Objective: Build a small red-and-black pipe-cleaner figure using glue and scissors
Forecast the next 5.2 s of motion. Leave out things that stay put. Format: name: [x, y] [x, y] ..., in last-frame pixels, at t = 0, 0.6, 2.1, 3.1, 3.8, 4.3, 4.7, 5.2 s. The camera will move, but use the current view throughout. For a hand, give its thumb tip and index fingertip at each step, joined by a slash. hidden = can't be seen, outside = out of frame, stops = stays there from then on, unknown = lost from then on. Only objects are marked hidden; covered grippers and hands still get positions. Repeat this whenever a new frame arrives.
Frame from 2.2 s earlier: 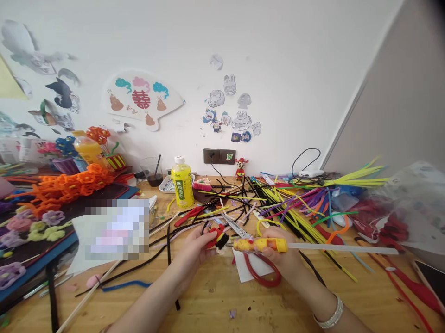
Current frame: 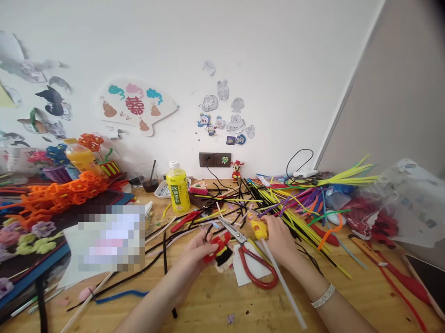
red-and-black pipe-cleaner figure: [220, 252] [239, 292] [230, 258] [231, 259] [232, 258] [232, 257] [232, 254] [228, 251]
left hand: [221, 244]/[209, 244] [246, 289]/[244, 269] [234, 278]/[233, 249] [237, 280]/[235, 249] [238, 278]/[236, 250] [234, 271]/[234, 250] [234, 269]/[232, 248] [231, 262]/[226, 245]
right hand: [263, 233]/[261, 223] [234, 254]/[236, 262] [244, 264]/[249, 266] [245, 259]/[249, 265] [247, 257]/[249, 255] [244, 257]/[244, 246] [244, 258]/[242, 246] [240, 260]/[238, 242]

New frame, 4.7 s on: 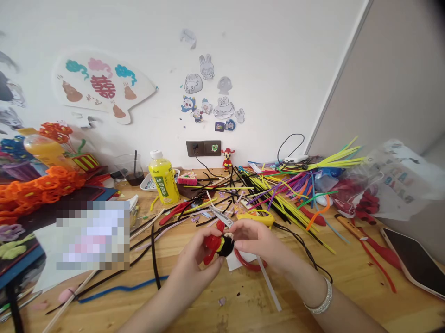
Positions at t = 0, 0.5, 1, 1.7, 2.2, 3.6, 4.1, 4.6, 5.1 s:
left hand: [223, 257]/[220, 237] [220, 251]/[215, 234] [218, 254]/[215, 238] [215, 256]/[219, 243] [216, 258]/[223, 248] [216, 259]/[222, 252] [216, 258]/[225, 254] [218, 259]/[227, 256] [213, 258]/[226, 251]
right hand: [232, 247]/[231, 234] [228, 249]/[226, 231] [229, 248]/[226, 229] [233, 250]/[227, 235] [233, 254]/[228, 236] stops

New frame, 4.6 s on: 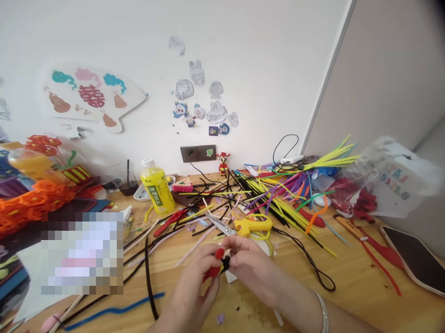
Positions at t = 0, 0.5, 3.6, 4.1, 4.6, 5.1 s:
right hand: [232, 268]/[224, 247] [232, 267]/[223, 247] [232, 258]/[224, 245] stops

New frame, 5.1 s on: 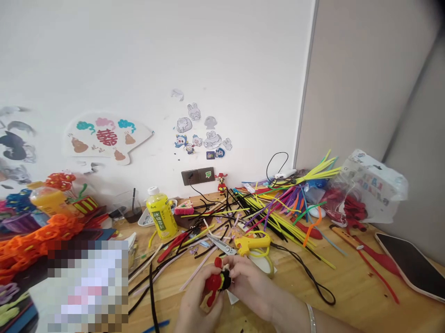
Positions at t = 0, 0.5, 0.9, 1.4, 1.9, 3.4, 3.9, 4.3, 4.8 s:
left hand: [214, 293]/[218, 273] [217, 292]/[219, 272] [216, 291]/[219, 272] [217, 293]/[219, 273] [224, 284]/[216, 264] [223, 285]/[215, 260] [221, 288]/[219, 262] stops
right hand: [233, 279]/[225, 266] [233, 279]/[226, 265] [233, 279]/[225, 266] [232, 279]/[226, 266] [231, 267]/[227, 262] [235, 259]/[235, 271] [226, 272]/[226, 274] [225, 272]/[225, 277] [229, 264]/[229, 258]

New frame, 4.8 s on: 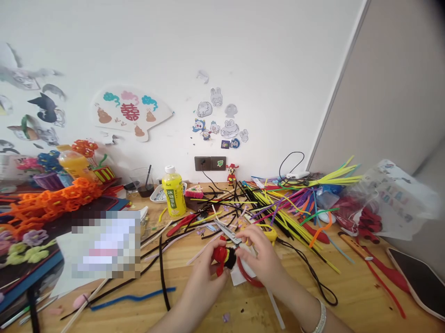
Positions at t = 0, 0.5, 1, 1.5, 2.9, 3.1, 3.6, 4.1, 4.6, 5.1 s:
red-and-black pipe-cleaner figure: [225, 256] [228, 259] [225, 255] [225, 254] [220, 245] [220, 246] [219, 253] [226, 239] stops
left hand: [226, 270]/[227, 245] [233, 273]/[229, 246] [232, 268]/[226, 244] [231, 267]/[225, 243] [218, 240]/[217, 241] [218, 240]/[217, 233] [223, 249]/[220, 239] [224, 246]/[221, 246] [223, 245]/[217, 249] [214, 236]/[212, 243]
right hand: [238, 247]/[238, 243] [236, 246]/[237, 257] [237, 247]/[235, 248] [271, 216]/[270, 231] [229, 252]/[222, 244] [228, 251]/[223, 246] [228, 253]/[227, 261] [231, 243]/[234, 248] [232, 242]/[234, 247] [232, 243]/[235, 244]

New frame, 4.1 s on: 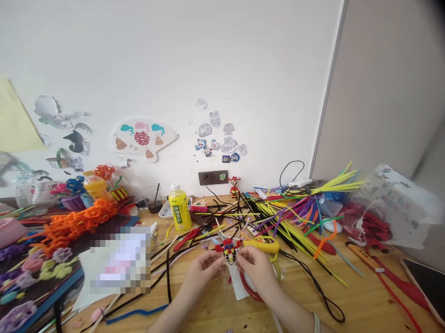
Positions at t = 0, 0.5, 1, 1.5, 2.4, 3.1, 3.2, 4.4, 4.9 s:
red-and-black pipe-cleaner figure: [229, 252] [227, 253] [228, 251] [230, 248] [225, 263] [226, 275] [227, 275] [199, 256] [201, 256]
left hand: [225, 259]/[224, 259] [224, 258]/[220, 262] [216, 248]/[215, 256] [211, 245]/[211, 245] [226, 265]/[227, 270] [228, 281]/[225, 285] [228, 283]/[225, 287] [193, 241]/[194, 236] [210, 255]/[207, 249]
right hand: [233, 255]/[236, 260] [232, 255]/[236, 260] [233, 255]/[237, 256] [237, 250]/[241, 252] [231, 263]/[227, 262] [234, 272]/[229, 279] [235, 273]/[228, 279] [234, 263]/[229, 254] [233, 262]/[228, 256]

